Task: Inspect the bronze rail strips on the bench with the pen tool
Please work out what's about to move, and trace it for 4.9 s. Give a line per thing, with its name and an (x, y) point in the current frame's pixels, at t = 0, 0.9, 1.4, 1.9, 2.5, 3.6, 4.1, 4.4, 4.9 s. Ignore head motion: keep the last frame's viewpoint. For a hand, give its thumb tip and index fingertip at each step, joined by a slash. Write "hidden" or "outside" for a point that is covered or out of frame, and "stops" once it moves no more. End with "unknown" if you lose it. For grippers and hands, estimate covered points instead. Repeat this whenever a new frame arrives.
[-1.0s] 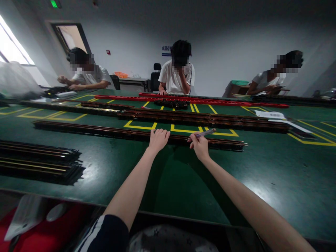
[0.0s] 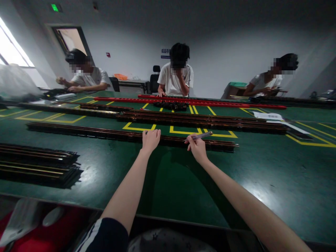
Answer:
gray pen tool: (201, 137) (201, 136) (204, 136) (204, 135) (206, 135) (206, 134) (207, 134) (205, 136) (203, 136)
left hand: (160, 130)/(161, 136) (172, 137)/(172, 137) (172, 138)/(172, 137) (172, 138)/(172, 137) (172, 138)/(172, 137) (169, 140)/(172, 136) (168, 139)/(172, 136) (166, 140)/(172, 135) (164, 140)/(173, 136)
right hand: (188, 135)/(186, 140) (188, 135)/(187, 140) (191, 134)/(189, 139) (192, 133)/(191, 139) (193, 133)/(192, 138) (194, 132)/(193, 139) (194, 133)/(193, 139) (192, 134)/(191, 139) (191, 134)/(189, 139)

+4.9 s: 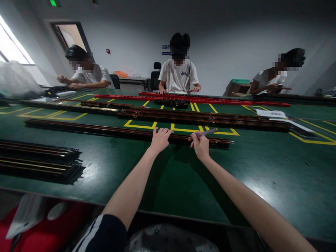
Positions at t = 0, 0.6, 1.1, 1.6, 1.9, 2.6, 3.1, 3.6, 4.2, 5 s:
left hand: (165, 137)/(174, 133) (167, 138)/(174, 133) (173, 138)/(174, 133) (172, 138)/(178, 134) (170, 137)/(176, 134) stops

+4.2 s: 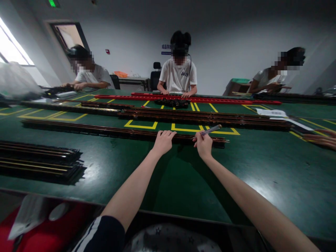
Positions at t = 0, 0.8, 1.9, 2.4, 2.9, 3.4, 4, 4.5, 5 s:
bundle of bronze rail strips: (126, 133) (126, 133) (121, 133) (121, 132) (121, 133) (120, 133) (120, 133) (118, 132) (116, 132)
left hand: (169, 138)/(177, 133) (169, 138)/(176, 133) (172, 138)/(174, 133) (176, 139)/(174, 133) (176, 139)/(174, 133) (175, 138)/(174, 134) (176, 138)/(180, 133) (173, 137)/(179, 133) (171, 137)/(177, 132)

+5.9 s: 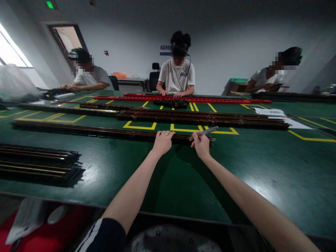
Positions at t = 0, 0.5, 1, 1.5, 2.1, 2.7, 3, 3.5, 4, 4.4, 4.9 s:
bundle of bronze rail strips: (115, 133) (115, 133) (115, 133) (114, 133) (113, 133) (112, 133) (113, 133) (113, 133) (111, 133) (109, 132) (108, 133)
left hand: (169, 138)/(175, 133) (168, 138)/(175, 133) (169, 138)/(176, 133) (167, 138)/(174, 133) (167, 138)/(174, 133) (176, 139)/(174, 133) (177, 139)/(173, 133) (176, 138)/(175, 133) (173, 137)/(176, 133) (170, 137)/(175, 133) (169, 138)/(175, 133)

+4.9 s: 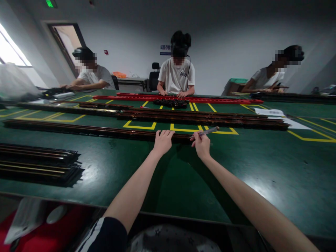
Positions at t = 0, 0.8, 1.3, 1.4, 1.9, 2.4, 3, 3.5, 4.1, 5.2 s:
bundle of bronze rail strips: (108, 132) (107, 132) (107, 132) (105, 132) (103, 132) (104, 131) (102, 131) stops

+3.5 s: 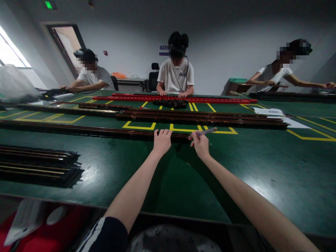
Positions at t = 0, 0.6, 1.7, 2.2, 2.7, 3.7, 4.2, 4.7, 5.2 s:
gray pen tool: (204, 133) (206, 132) (209, 132) (209, 132) (215, 130) (194, 140) (188, 142) stops
right hand: (193, 130)/(191, 136) (194, 129)/(192, 136) (197, 129)/(195, 136) (197, 129)/(195, 135) (203, 129)/(201, 134) (187, 136)/(187, 131) (183, 139)/(186, 138) (190, 139)/(188, 136) (192, 139)/(188, 138)

